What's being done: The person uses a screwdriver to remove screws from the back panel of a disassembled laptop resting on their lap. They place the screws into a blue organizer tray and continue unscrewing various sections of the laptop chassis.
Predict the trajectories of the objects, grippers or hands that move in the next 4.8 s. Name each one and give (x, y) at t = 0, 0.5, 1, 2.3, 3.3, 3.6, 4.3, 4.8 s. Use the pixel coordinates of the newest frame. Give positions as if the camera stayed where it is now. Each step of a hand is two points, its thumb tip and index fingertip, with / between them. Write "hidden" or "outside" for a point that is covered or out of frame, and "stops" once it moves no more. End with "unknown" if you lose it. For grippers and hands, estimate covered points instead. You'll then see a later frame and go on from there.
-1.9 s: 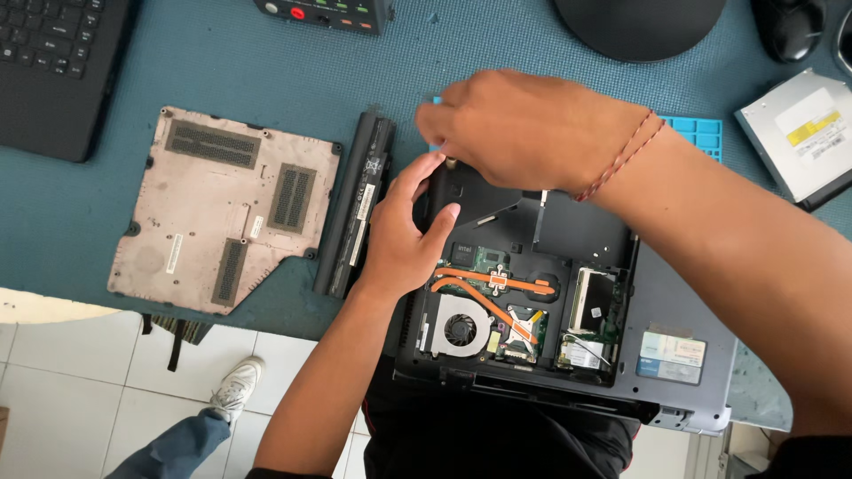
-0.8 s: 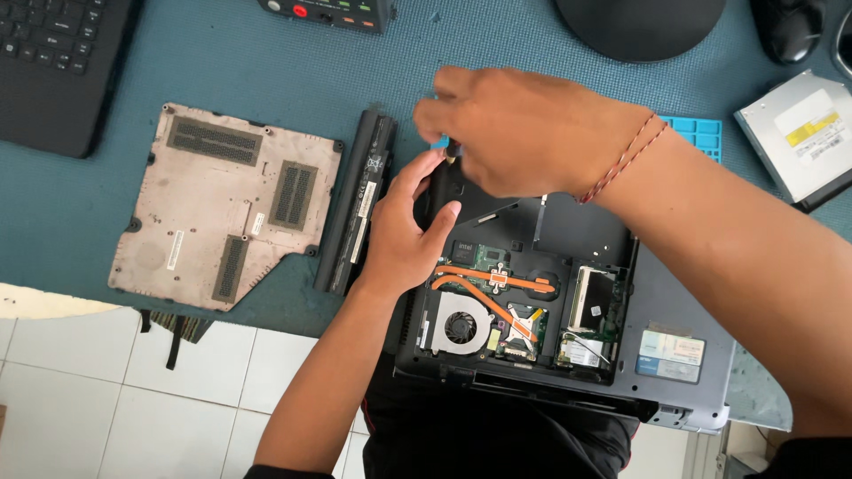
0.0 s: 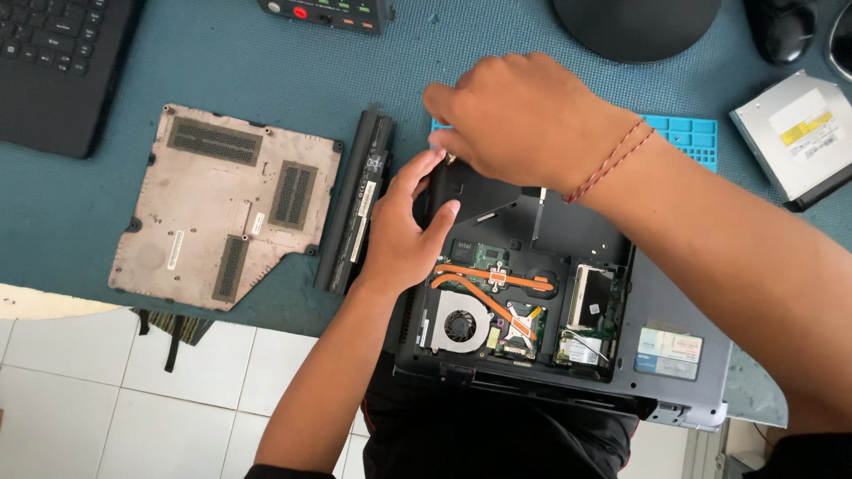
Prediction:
black and red screwdriver: (451, 144) (456, 136) (453, 139) (779, 278) (829, 314) (831, 317) (752, 316) (777, 310)
tiny dark screw: hidden hidden hidden (719, 264) (743, 299) (739, 298) hidden hidden
left hand: (452, 201)/(436, 151) (453, 199)/(439, 151) (455, 200)/(438, 150) (737, 298)/(735, 272) (749, 313)/(757, 298) (745, 309)/(753, 295) (565, 117)/(575, 115) (576, 118)/(584, 113)
right hand: (442, 140)/(468, 116) (461, 146)/(444, 128) (459, 129)/(453, 119) (810, 292)/(838, 292) (843, 337)/outside (843, 338)/outside (773, 334)/(788, 337) (808, 322)/(807, 327)

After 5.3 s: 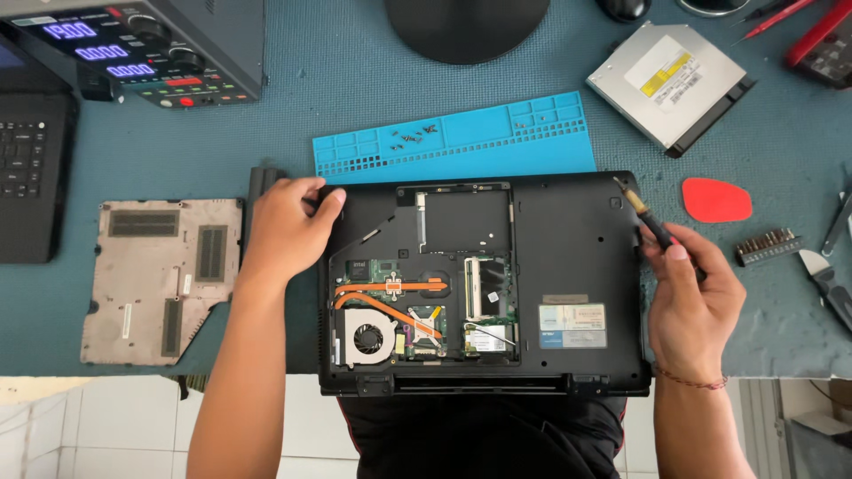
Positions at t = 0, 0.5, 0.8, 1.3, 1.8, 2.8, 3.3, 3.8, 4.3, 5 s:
black and red screwdriver: (658, 230) (667, 220) (675, 196) (656, 197) (650, 250) (591, 156) (573, 162) (557, 165) stops
left hand: (339, 194)/(327, 184) (350, 171)/(327, 186) (418, 166)/(386, 184) (451, 199)/(423, 180) (447, 194)/(421, 182) (557, 277)/(537, 199) (560, 281)/(538, 200) stops
right hand: (677, 248)/(669, 230) (685, 239)/(679, 226) (696, 215)/(684, 200) (679, 211)/(670, 193) (668, 267)/(661, 246) (593, 147)/(598, 150) (567, 155)/(603, 161) (557, 177)/(579, 161) (564, 171)/(581, 168) (559, 167)/(584, 161)

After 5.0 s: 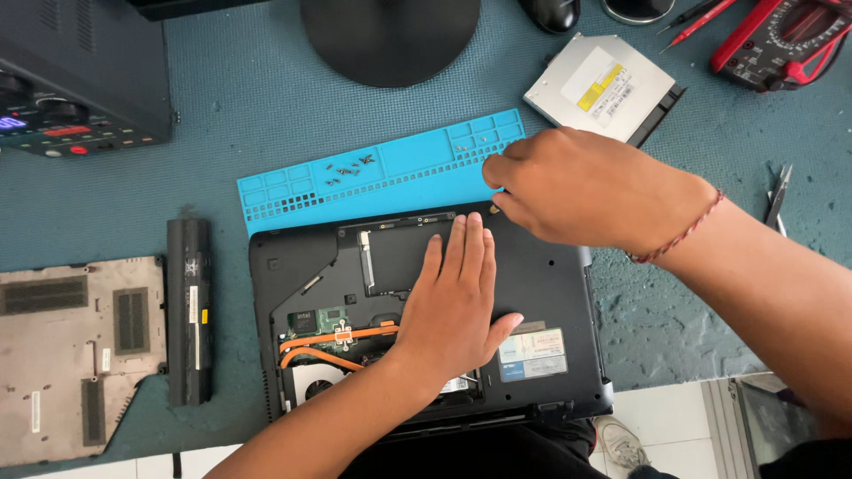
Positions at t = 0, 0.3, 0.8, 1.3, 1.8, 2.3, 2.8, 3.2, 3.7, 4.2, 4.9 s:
left hand: (520, 314)/(487, 233) (520, 314)/(486, 233) (519, 315)/(486, 234) (517, 315)/(494, 253) (531, 350)/(512, 275) (539, 328)/(508, 253) (538, 322)/(507, 253) (534, 319)/(509, 254) stops
right hand: (503, 199)/(527, 191) (496, 196)/(526, 182) (487, 212)/(511, 189) (497, 200)/(516, 189) (514, 202)/(486, 196) (532, 205)/(485, 200) (536, 208)/(487, 208) (498, 206)/(497, 190) (503, 212)/(505, 198) (508, 198)/(509, 193) (524, 203)/(493, 201)

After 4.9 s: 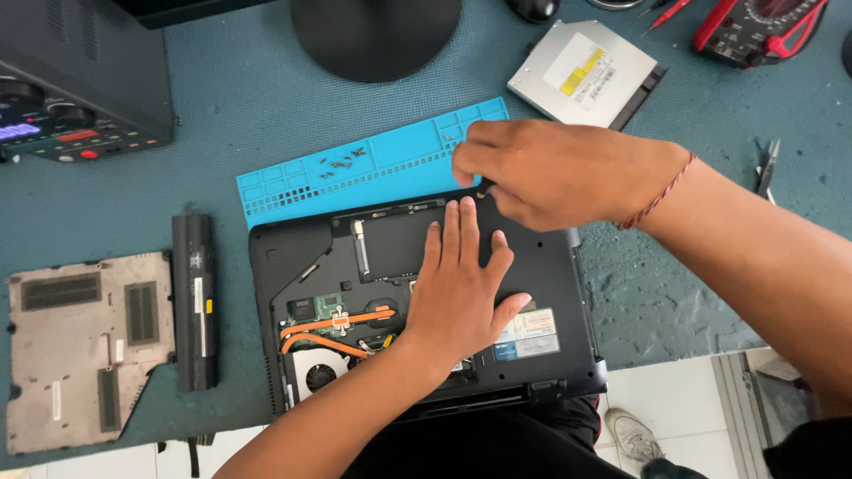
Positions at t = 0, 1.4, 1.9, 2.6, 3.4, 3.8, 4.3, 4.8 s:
black and red screwdriver: (486, 184) (485, 184) (482, 182) (485, 180) (490, 180) (521, 161) (499, 167) (488, 166)
left hand: (526, 295)/(497, 238) (492, 290)/(461, 203) (495, 288)/(462, 203) (494, 288)/(461, 204) (478, 259)/(462, 198) (477, 258)/(461, 200) (478, 259)/(469, 198) (477, 260)/(469, 199)
right hand: (506, 184)/(476, 183) (488, 187)/(490, 179) (497, 182)/(469, 175) (503, 181)/(471, 178) (504, 183)/(480, 178) (535, 169)/(516, 150) (512, 172)/(489, 156) (480, 168)/(494, 155)

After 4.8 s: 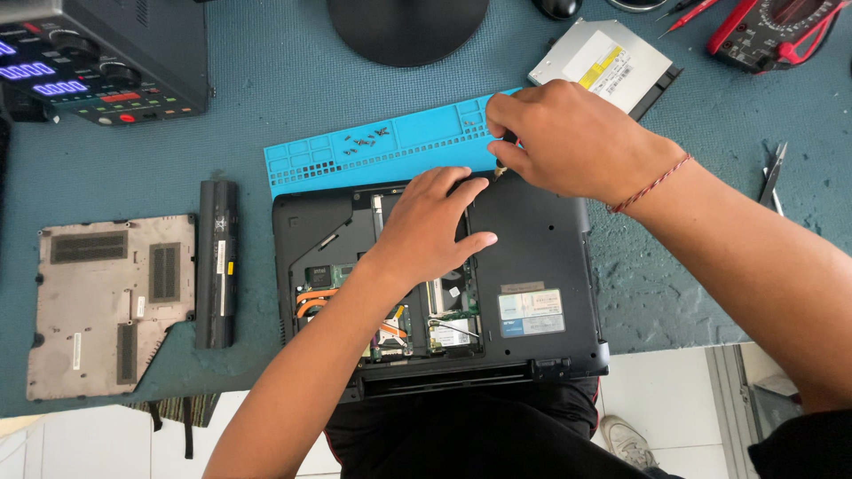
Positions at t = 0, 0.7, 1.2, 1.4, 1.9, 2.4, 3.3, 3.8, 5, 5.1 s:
black and red screwdriver: (507, 146) (510, 152) (511, 151) (515, 147) (552, 162) (537, 204) (555, 209) (586, 255) (586, 281) (589, 285)
tiny dark screw: hidden hidden hidden hidden (489, 180) (474, 222) hidden hidden hidden hidden
left hand: (490, 239)/(485, 181) (491, 238)/(483, 180) (492, 238)/(484, 179) (492, 238)/(484, 180) (478, 211)/(475, 177) (470, 227)/(476, 221) (348, 152)/(349, 138) (256, 234)/(259, 206) (277, 355)/(276, 330) (276, 356)/(276, 336)
right hand: (499, 148)/(514, 135) (500, 166)/(509, 136) (509, 154)/(496, 139) (512, 157)/(499, 132) (572, 144)/(576, 146) (558, 189)/(561, 189) (574, 198)/(580, 203) (594, 257)/(613, 257) (595, 285)/(615, 285) (598, 287)/(619, 289)

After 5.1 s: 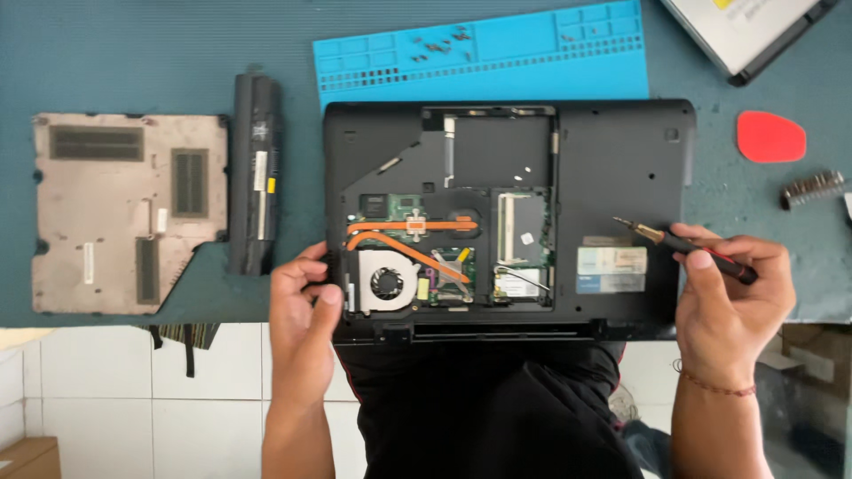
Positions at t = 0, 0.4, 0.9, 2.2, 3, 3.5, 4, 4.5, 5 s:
black and red screwdriver: (684, 246) (717, 260) (714, 276) (715, 349) (694, 354) (694, 362) (690, 363) (685, 357) (687, 353)
left hand: (329, 291)/(322, 269) (457, 324)/(429, 299) (638, 390)/(616, 319) (655, 349)/(630, 333) (637, 335)/(632, 331) (631, 333)/(633, 322) (653, 346)/(618, 336) (608, 340)/(575, 347) (598, 336)/(571, 344)
right hand: (698, 249)/(721, 254) (739, 264)/(745, 270) (741, 279)/(745, 283) (710, 338)/(737, 340) (674, 359)/(740, 388) (707, 372)/(692, 390) (683, 370)/(718, 373) (722, 355)/(702, 373) (735, 368)/(685, 367)

